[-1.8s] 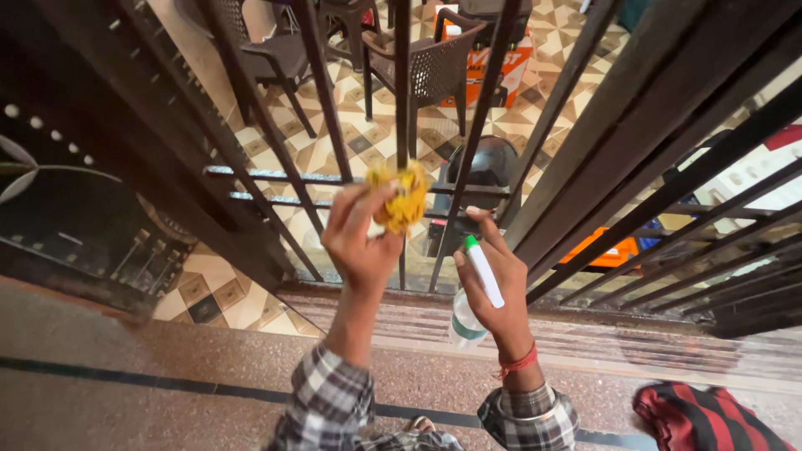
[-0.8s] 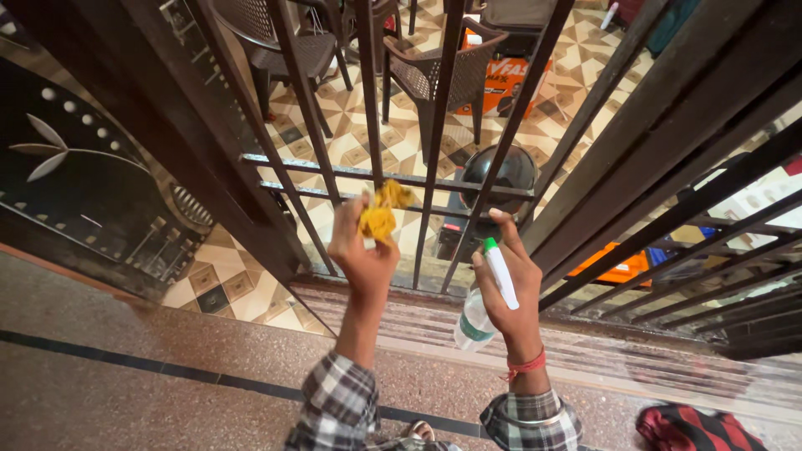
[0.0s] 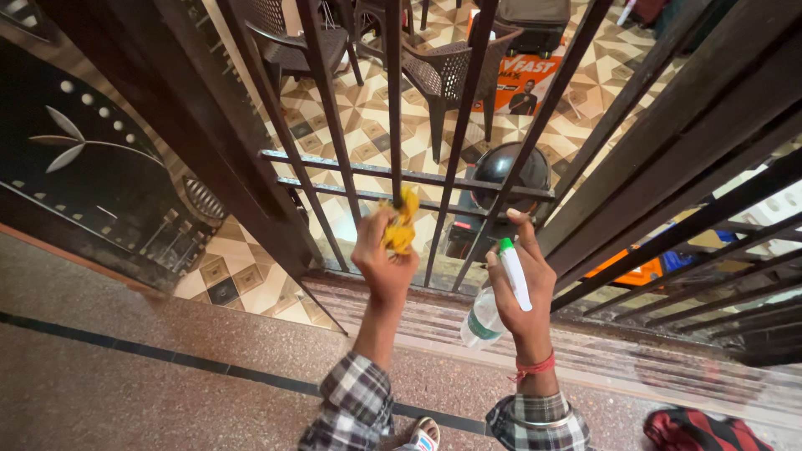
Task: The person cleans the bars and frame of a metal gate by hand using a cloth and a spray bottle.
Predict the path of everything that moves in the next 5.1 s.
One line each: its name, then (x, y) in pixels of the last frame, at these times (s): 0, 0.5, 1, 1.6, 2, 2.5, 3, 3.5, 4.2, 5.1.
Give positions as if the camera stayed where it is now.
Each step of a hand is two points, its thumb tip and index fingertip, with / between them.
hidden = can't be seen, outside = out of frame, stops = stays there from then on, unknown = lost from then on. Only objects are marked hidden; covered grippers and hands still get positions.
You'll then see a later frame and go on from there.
yellow cloth: (402, 224) (366, 195) (316, 139) (354, 243) (365, 244) (350, 205) (355, 200) (349, 205) (363, 202) (370, 209)
left hand: (399, 221)/(397, 207) (358, 202)/(343, 184) (298, 148)/(281, 132) (363, 251)/(345, 234) (373, 264)/(354, 226) (366, 212)/(338, 203) (372, 220)/(347, 186) (353, 220)/(345, 196) (367, 217)/(351, 197) (364, 217)/(362, 201)

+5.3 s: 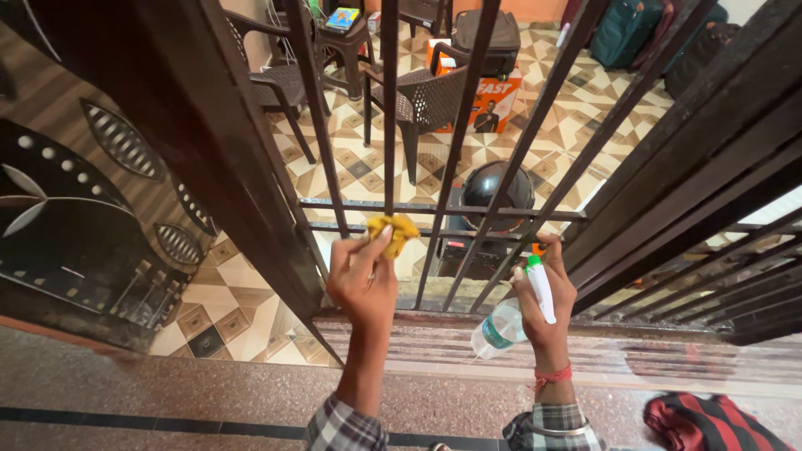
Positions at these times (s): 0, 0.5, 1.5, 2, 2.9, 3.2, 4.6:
yellow cloth: (393, 233) (394, 248) (398, 221) (376, 219) (386, 243) (357, 251) (355, 249)
left hand: (384, 243)/(383, 227) (389, 256)/(391, 242) (408, 224)/(397, 213) (377, 230)/(366, 215) (388, 249)/(372, 231) (364, 257)/(347, 244) (359, 253)/(336, 235)

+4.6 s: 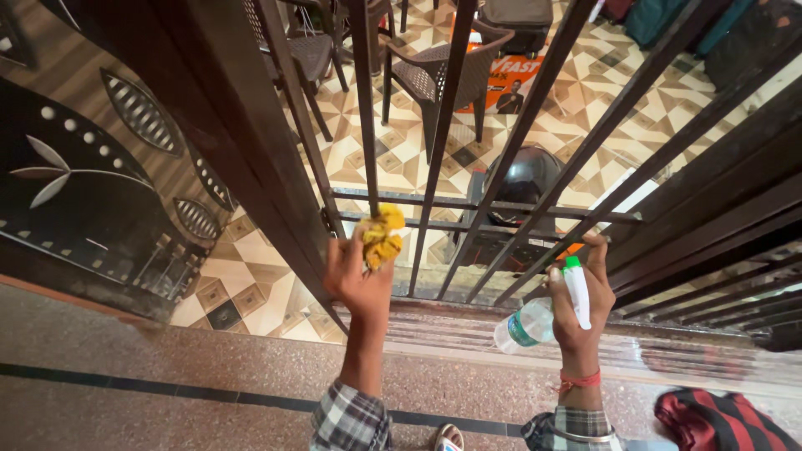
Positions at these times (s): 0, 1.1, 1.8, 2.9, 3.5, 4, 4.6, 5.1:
yellow cloth: (382, 236) (380, 173) (371, 140) (364, 201) (369, 203) (378, 193) (389, 189) (392, 189)
left hand: (385, 239)/(365, 221) (383, 181)/(358, 157) (387, 152)/(353, 118) (362, 242)/(349, 185) (369, 217)/(353, 188) (378, 199)/(363, 200) (388, 209)/(364, 202) (381, 203)/(378, 181)

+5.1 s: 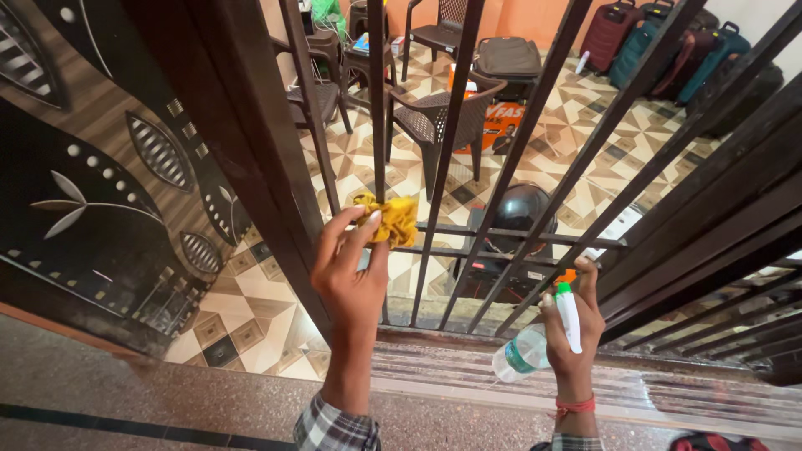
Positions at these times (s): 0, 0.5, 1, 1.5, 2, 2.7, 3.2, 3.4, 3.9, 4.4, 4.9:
yellow cloth: (388, 219) (390, 232) (390, 223) (384, 182) (381, 139) (437, 220) (441, 209) (449, 167) (438, 203) (438, 200) (438, 147)
left hand: (378, 233)/(375, 213) (382, 247)/(376, 227) (387, 233)/(381, 218) (376, 203)/(367, 185) (371, 165)/(365, 145) (421, 243)/(417, 212) (432, 232)/(425, 212) (432, 187)/(425, 172) (422, 222)/(419, 209) (420, 218)/(420, 210) (423, 179)/(418, 169)

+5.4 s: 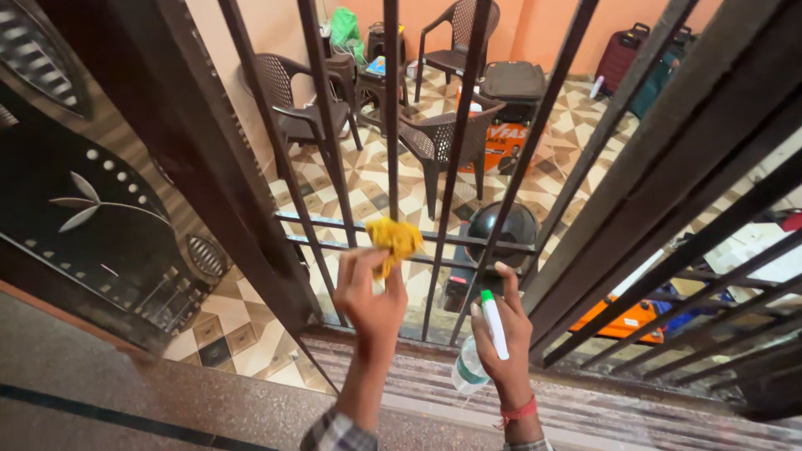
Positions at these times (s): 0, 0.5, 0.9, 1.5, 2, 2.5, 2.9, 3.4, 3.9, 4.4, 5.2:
yellow cloth: (393, 241) (403, 173) (400, 217) (394, 230) (388, 204) (392, 170) (391, 306) (338, 326) (379, 279) (298, 119) (374, 185)
clear spray bottle with white and green nozzle: (479, 352) (482, 348) (482, 349) (484, 346) (485, 345) (485, 350) (488, 360) (452, 316) (486, 327) (502, 326) (498, 319)
left hand: (396, 259)/(383, 255) (419, 180)/(405, 178) (411, 217)/(398, 217) (411, 233)/(393, 238) (403, 198)/(385, 212) (412, 183)/(390, 179) (403, 310)/(382, 306) (350, 327)/(334, 324) (387, 288)/(367, 287) (315, 145)/(301, 141) (384, 201)/(372, 206)
right hand: (477, 310)/(479, 303) (479, 309)/(480, 302) (477, 311)/(478, 305) (477, 312)/(479, 308) (479, 313)/(477, 304) (479, 312)/(480, 306) (472, 332)/(477, 325) (432, 259)/(433, 280) (479, 297)/(480, 292) (481, 281)/(485, 275) (487, 281)/(489, 277)

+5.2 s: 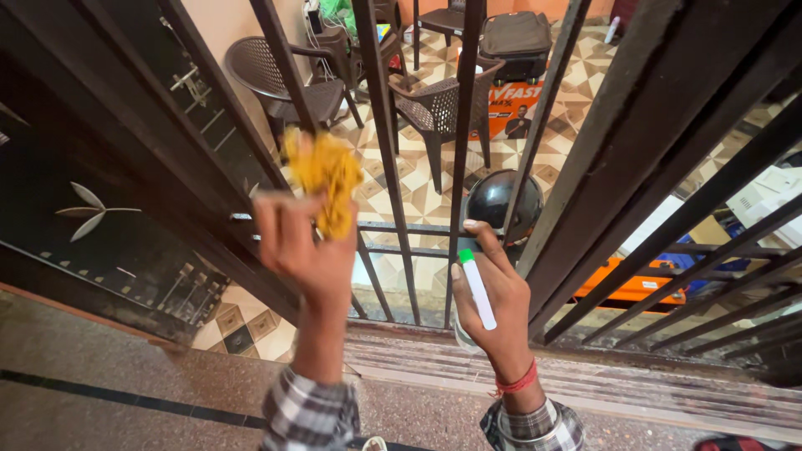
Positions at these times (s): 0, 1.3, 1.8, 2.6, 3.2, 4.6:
yellow cloth: (325, 178) (331, 150) (357, 251) (359, 244) (406, 245) (416, 260)
clear spray bottle with white and green nozzle: (471, 308) (463, 313) (462, 318) (451, 316) (443, 320) (471, 324)
left hand: (339, 193)/(323, 201) (347, 159)/(326, 168) (373, 251)/(349, 255) (369, 243)/(342, 231) (405, 260)/(395, 245) (427, 256)/(417, 254)

